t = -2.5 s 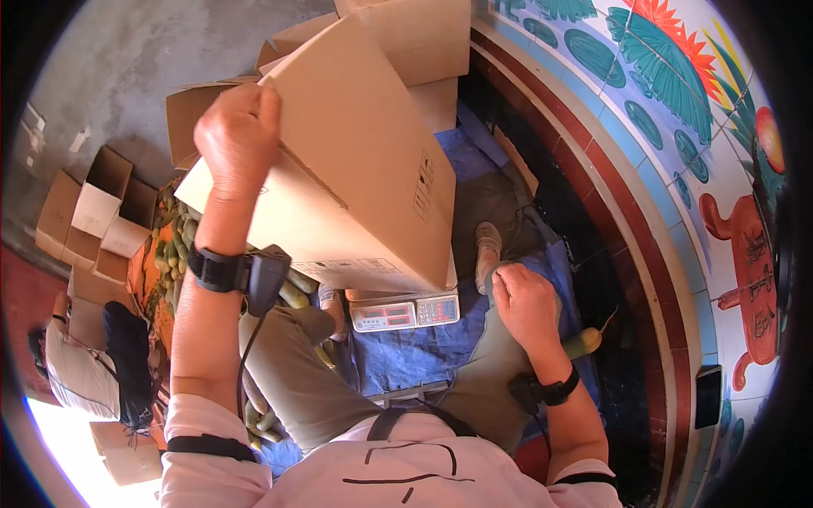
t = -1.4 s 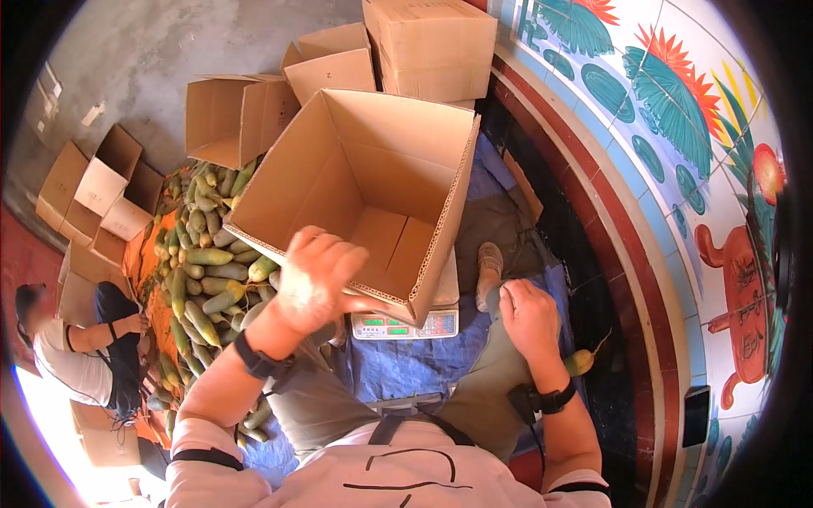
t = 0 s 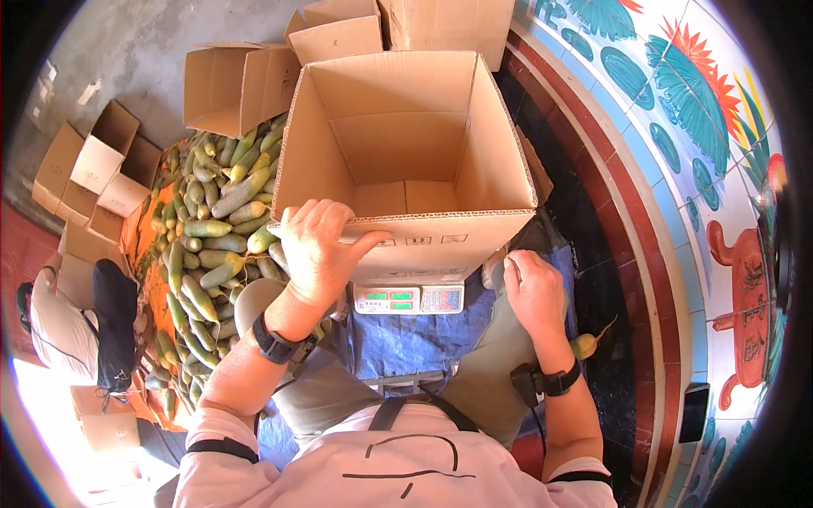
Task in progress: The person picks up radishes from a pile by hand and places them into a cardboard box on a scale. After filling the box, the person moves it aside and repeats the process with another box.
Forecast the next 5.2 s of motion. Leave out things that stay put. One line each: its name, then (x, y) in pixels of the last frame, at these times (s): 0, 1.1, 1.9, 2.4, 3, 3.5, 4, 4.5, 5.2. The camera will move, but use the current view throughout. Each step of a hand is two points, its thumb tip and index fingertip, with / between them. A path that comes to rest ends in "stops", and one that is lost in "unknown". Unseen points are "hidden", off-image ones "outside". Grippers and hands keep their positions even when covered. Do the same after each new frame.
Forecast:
large thick green radish: hidden hidden (254, 308) (254, 308) (258, 316) (271, 331) (235, 341) (155, 313) (330, 338)
left hand: (380, 235)/(349, 222) (265, 255)/(242, 222) (277, 340)/(264, 333) (245, 300)/(228, 289) (250, 306)/(233, 299) (287, 336)/(264, 325) (233, 341)/(226, 346) (139, 333)/(158, 310) (242, 335)/(271, 300)
right hand: (511, 264)/(514, 262) (509, 259)/(511, 256) (527, 264)/(529, 261) (526, 264)/(530, 263) (525, 265)/(528, 262) (520, 269)/(523, 270) (530, 275)/(531, 272) (498, 279)/(493, 249) (419, 398)/(424, 321)

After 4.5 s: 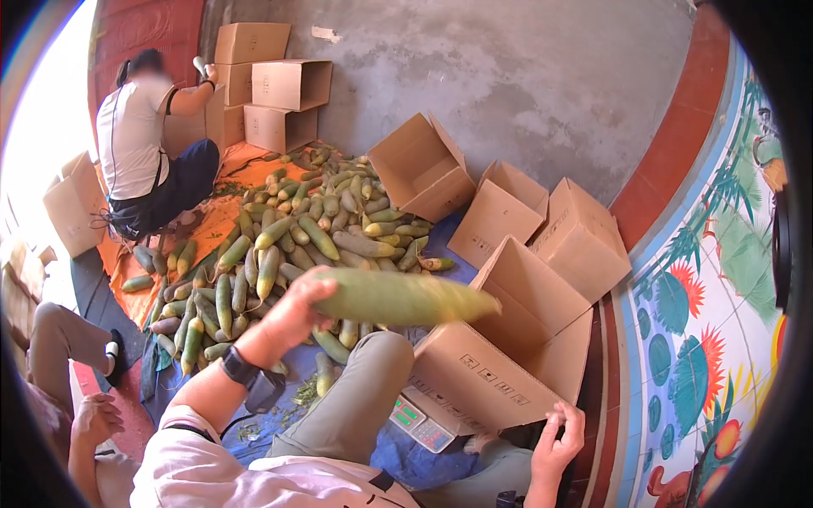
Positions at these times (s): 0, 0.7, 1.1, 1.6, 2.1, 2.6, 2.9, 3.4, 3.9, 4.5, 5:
large thick green radish: (400, 298) (467, 399) (512, 370) (532, 354) (513, 343) hidden hidden hidden hidden hidden hidden
left hand: (330, 279)/(341, 279) (440, 362)/(446, 356) (467, 348)/(473, 300) (464, 352)/(476, 324) (463, 354)/(477, 328) (467, 357)/(475, 332) (466, 355)/(474, 331) (465, 353)/(471, 331) (466, 352)/(476, 325) (333, 332)/(330, 322) (328, 404)/(311, 381)
right hand: (553, 420)/(561, 404) (485, 459)/(511, 421) (540, 427)/(552, 404) (556, 372)/(565, 363) (517, 344)/(530, 337) (498, 337)/(506, 330) (498, 369)/(497, 364) (500, 334)/(497, 338) (521, 391)/(525, 377) (521, 387)/(536, 377) (518, 385)/(539, 375)

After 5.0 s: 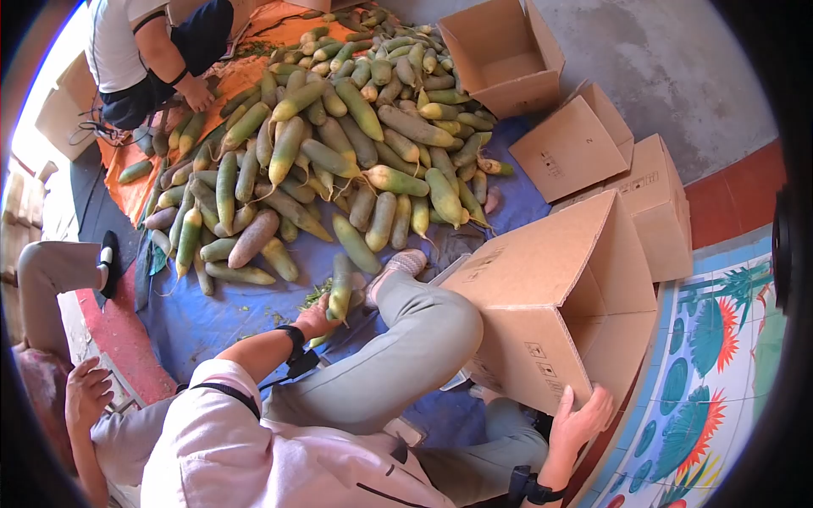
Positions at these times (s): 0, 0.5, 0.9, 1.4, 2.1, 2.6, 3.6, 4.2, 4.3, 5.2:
large open cardboard box: (553, 305) (556, 301) (564, 299) (566, 298) (571, 308) (585, 329) (595, 342) (602, 340) (602, 340) (584, 320)
green radish with yellowish end: (340, 286) (340, 286) (340, 286) (339, 283) (339, 281) (441, 276) (595, 459) (578, 479) (589, 473) (629, 384)
left hand: (340, 323)/(324, 290) (343, 314)/(323, 282) (333, 320)/(321, 318) (336, 325)/(323, 319) (328, 263)/(330, 274) (364, 208)/(372, 243) (502, 363)/(466, 395) (516, 350)/(509, 380) (526, 342)/(513, 376) (543, 358)/(578, 315)
right hand: (568, 387)/(594, 386) (568, 388)/(595, 385) (567, 389)/(594, 385) (565, 391)/(592, 385) (564, 390)/(593, 385) (568, 396)/(597, 385) (555, 373)/(589, 361) (547, 404)/(581, 378) (523, 428)/(566, 395) (616, 406)/(637, 396)

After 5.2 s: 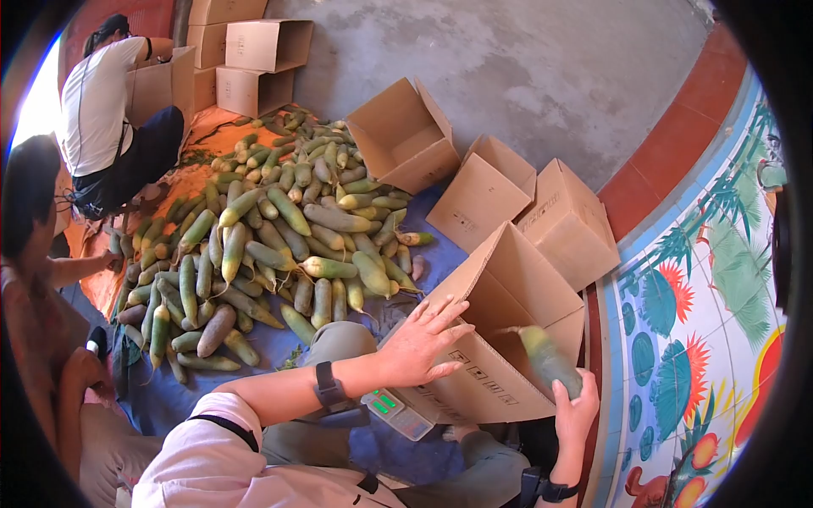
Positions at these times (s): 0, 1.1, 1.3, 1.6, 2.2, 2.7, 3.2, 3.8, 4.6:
dark green radish with pale tip: (303, 389) (303, 389) (303, 389) (303, 389) hidden hidden (293, 307) (453, 380) (544, 368)
left hand: (456, 363)/(472, 322) (443, 355)/(468, 328) (396, 317)/(405, 286) (281, 339)/(280, 336) (316, 386)/(315, 368) (306, 385)/(302, 375) (271, 307)/(262, 291) (390, 335)/(400, 324) (451, 360)/(468, 316)
right hand: (557, 387)/(575, 372) (525, 395)/(533, 383) (531, 415)/(551, 393) (551, 435)/(566, 421) (533, 442)/(545, 432) (532, 442)/(544, 432) (535, 443)/(544, 434) (514, 465)/(555, 437) (557, 409)/(585, 388)

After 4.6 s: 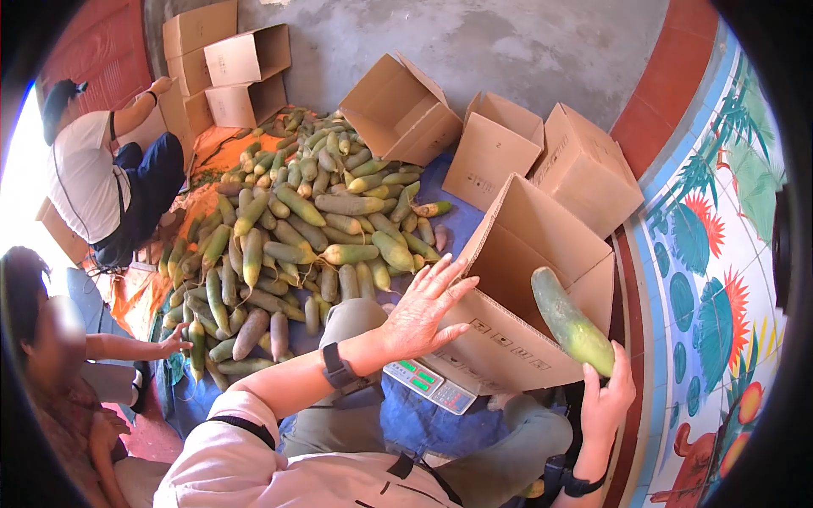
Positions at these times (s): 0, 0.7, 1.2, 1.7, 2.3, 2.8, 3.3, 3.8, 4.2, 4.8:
long pale green radish: hidden hidden (321, 350) (321, 350) (321, 350) (319, 343) (400, 276) (476, 394) (497, 385) (574, 331)
left hand: (465, 325)/(475, 276) (463, 327)/(476, 287) (456, 324)/(465, 276) (337, 309)/(332, 297) (317, 367)/(308, 348) (316, 347)/(306, 345) (378, 326)/(377, 285) (421, 386)/(466, 374) (445, 359)/(485, 354) (461, 336)/(482, 289)
right hand: (588, 367)/(616, 342) (573, 309)/(571, 314) (586, 380)/(594, 365) (572, 416)/(581, 405) (566, 418)/(576, 407) (563, 415)/(574, 406) (568, 415)/(582, 405) (521, 430)/(549, 410) (528, 432)/(561, 404) (603, 385)/(626, 372)

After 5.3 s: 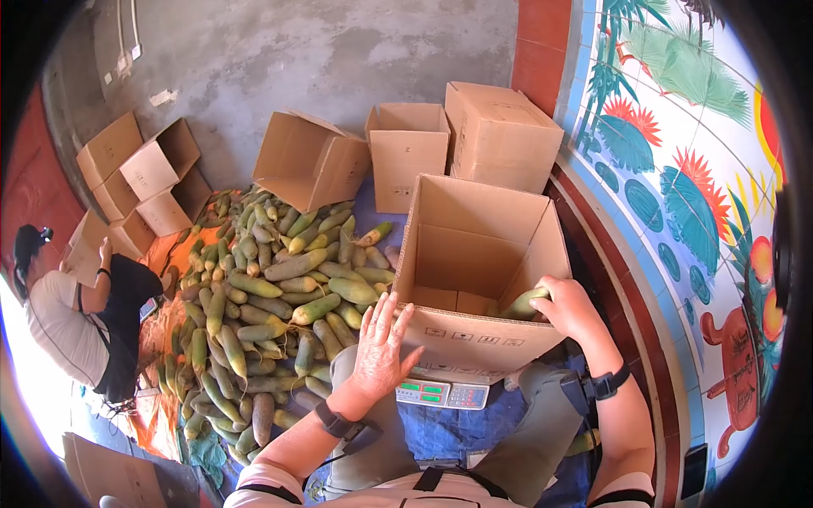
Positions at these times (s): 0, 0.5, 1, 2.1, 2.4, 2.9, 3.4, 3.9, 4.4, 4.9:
short green radish with yellow end: hidden hidden hidden hidden (343, 387) (343, 387) (343, 387) (352, 386) (325, 379) (344, 336)
right hand: (533, 303)/(541, 293) (526, 302)/(523, 305) (577, 323)/(576, 320) (576, 359)/(577, 353) (577, 359)/(577, 355) (581, 363)/(580, 359) (579, 363)/(579, 359) (571, 362)/(572, 361) (566, 361)/(567, 359) (551, 367)/(553, 355)

